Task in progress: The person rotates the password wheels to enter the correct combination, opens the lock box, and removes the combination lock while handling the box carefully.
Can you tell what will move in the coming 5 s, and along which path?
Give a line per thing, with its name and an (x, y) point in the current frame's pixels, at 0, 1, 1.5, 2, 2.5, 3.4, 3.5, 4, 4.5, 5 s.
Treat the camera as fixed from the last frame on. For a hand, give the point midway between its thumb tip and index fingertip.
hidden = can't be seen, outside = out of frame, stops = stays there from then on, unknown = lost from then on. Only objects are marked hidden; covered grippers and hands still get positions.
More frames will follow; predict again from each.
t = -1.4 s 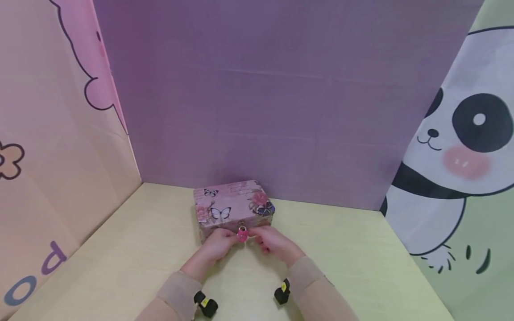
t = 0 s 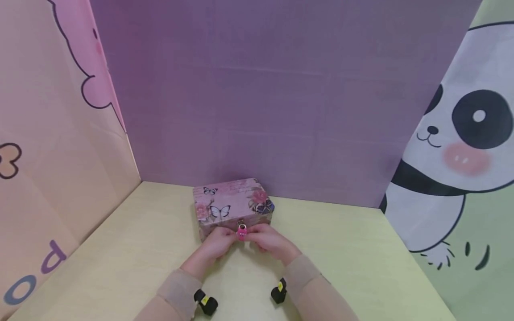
right hand: (242, 237) (242, 238) (242, 237) (242, 236) (246, 230) (251, 234) (250, 234) (242, 237) stops

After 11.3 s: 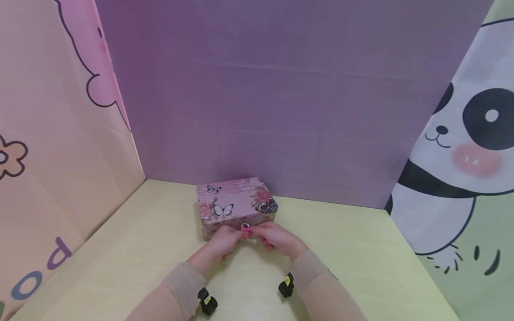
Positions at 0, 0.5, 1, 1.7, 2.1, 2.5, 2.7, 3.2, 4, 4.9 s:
right hand: (251, 232) (266, 222) (262, 222) (250, 230) (247, 235) stops

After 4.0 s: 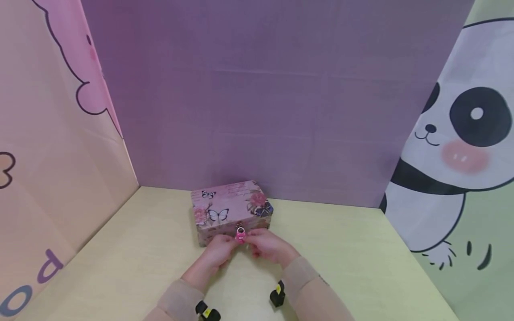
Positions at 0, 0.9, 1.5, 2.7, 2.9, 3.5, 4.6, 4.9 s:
right hand: (243, 240) (243, 239) (253, 230) (241, 240) stops

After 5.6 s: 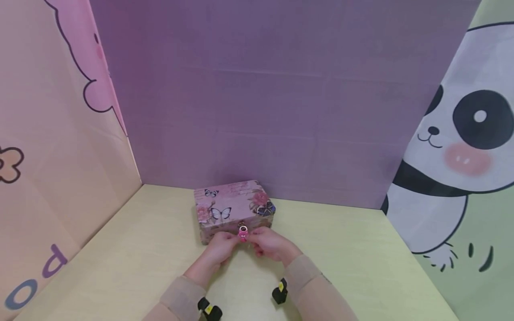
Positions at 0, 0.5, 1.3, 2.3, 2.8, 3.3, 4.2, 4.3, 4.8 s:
right hand: (245, 240) (247, 237) (255, 231) (243, 239) stops

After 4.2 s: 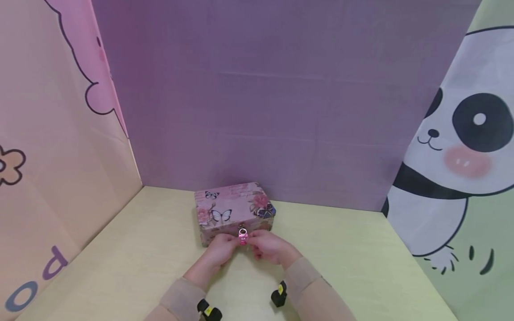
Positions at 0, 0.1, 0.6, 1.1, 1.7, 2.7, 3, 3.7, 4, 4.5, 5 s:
right hand: (245, 241) (245, 242) (245, 241) (246, 237) (256, 233) (246, 239) stops

